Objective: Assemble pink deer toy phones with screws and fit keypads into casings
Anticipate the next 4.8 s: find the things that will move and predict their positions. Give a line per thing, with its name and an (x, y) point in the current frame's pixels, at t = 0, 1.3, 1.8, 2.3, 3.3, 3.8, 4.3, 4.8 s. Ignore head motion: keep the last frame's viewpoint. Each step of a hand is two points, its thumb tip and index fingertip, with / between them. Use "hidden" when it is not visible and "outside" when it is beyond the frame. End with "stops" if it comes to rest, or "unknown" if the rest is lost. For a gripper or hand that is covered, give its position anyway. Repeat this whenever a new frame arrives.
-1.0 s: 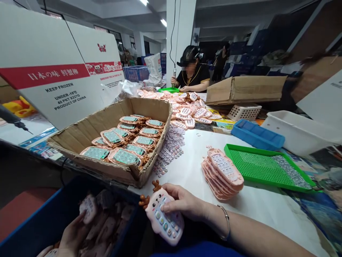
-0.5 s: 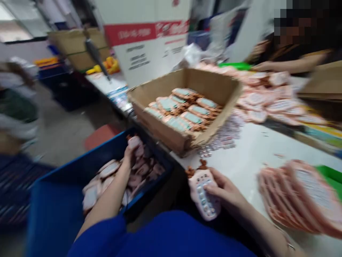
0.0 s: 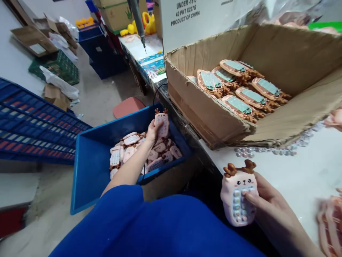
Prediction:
pink deer toy phone: (239, 196) (238, 193) (242, 197) (240, 195) (237, 194) (238, 192) (249, 199) hidden
pink deer toy phone: hidden hidden hidden hidden (166, 130) (152, 133) (167, 143) hidden
left hand: (162, 117)/(162, 117) (175, 146)/(170, 135) unknown
right hand: (240, 185)/(231, 176) (240, 186)/(231, 177) (251, 195)/(234, 179) (242, 190)/(232, 178) (239, 186)/(232, 175) (239, 186)/(229, 177) (254, 200)/(243, 183) unknown

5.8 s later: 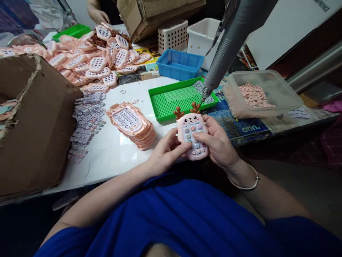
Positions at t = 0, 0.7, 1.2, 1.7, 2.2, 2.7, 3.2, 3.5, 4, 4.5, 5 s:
pink deer toy phone: (193, 136) (178, 134) (179, 134) (177, 136) (176, 135) (176, 135) (176, 136) stops
grey electric screwdriver: (235, 37) (235, 37) outside (219, 20) (219, 28) (210, 43) (211, 56) (201, 58) (224, 30) (219, 27) (223, 24)
left hand: (195, 143)/(190, 133) (185, 130)/(189, 124) (185, 126)/(185, 125) (182, 121)/(178, 122) (181, 121)/(178, 122) (182, 123)/(177, 122) (181, 123)/(176, 120) (182, 123)/(176, 121) (184, 123)/(177, 121) stops
right hand: (192, 133)/(192, 119) (211, 121)/(212, 101) (194, 50)/(203, 34) (193, 42)/(201, 47) (195, 49)/(201, 53) (212, 2)/(202, 32) (195, 51)/(192, 56) (174, 82)/(182, 77) (199, 45)/(197, 44) (194, 50)/(202, 49) (197, 45)/(204, 46)

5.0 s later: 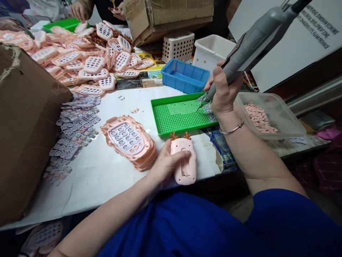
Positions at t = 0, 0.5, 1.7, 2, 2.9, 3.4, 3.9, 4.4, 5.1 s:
pink deer toy phone: (184, 161) (183, 160) (184, 161) (184, 158) (183, 155) (183, 153) (183, 154) (182, 155) (188, 155)
grey electric screwdriver: (247, 49) (244, 106) (214, 102) (273, 42) (242, 54) hidden hidden hidden (240, 51)
left hand: (192, 150)/(182, 142) (192, 153)/(182, 141) (191, 152)/(181, 143) (194, 152)/(183, 142) (188, 149)/(182, 137) (185, 149)/(181, 138) (186, 148)/(182, 137) (187, 150)/(182, 140) (195, 155)/(193, 146)

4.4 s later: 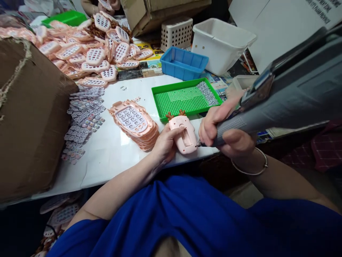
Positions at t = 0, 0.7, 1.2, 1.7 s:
grey electric screwdriver: (289, 100) (235, 29) (237, 26) (259, 100)
left hand: (187, 128)/(182, 121) (194, 131)/(192, 125) (191, 126)/(190, 122) (188, 127)/(187, 120)
right hand: (228, 127)/(213, 120) (204, 50)/(209, 46) (206, 46)/(211, 48) unknown

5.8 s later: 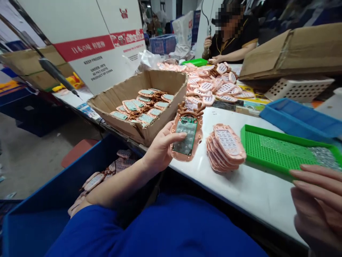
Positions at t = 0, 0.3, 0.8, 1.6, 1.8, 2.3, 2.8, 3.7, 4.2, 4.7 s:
pink antlered back casing with circuit board: (186, 133) (193, 145) (198, 149) (298, 183) (303, 183) (252, 131) (225, 133) (234, 143) (261, 171) (284, 199)
pink front casing with keypad: (229, 142) (229, 142) (229, 142) (229, 142) (229, 142) (229, 142) (229, 142) (228, 153) (259, 181) (280, 195)
left hand: (189, 135)/(188, 125) (199, 141)/(192, 133) (203, 146)/(197, 137) (302, 179)/(290, 154) (307, 182)/(291, 149) (200, 130)/(196, 126) (205, 133)/(203, 131) (221, 141)/(233, 133) (261, 179)/(271, 167) (282, 203)/(286, 190)

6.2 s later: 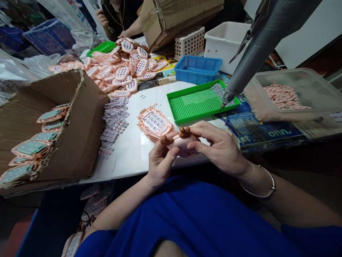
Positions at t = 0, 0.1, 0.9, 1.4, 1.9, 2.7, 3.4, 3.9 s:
pink antlered back casing with circuit board: (183, 145) (183, 145) (185, 142) (184, 136) (185, 144) (199, 128) (206, 123) (198, 127)
left hand: (178, 149)/(178, 134) (182, 149)/(180, 134) (179, 142)/(184, 132) (180, 128)/(180, 123) (182, 144)/(185, 137) (182, 118)/(187, 110) (201, 116)/(200, 115) (191, 106)/(196, 113)
right hand: (185, 143)/(179, 134) (187, 142)/(181, 136) (187, 135)/(184, 126) (182, 137)/(189, 113) (190, 136)/(188, 134) (206, 135)/(204, 121) (213, 132)/(214, 126) (215, 128)/(210, 141)

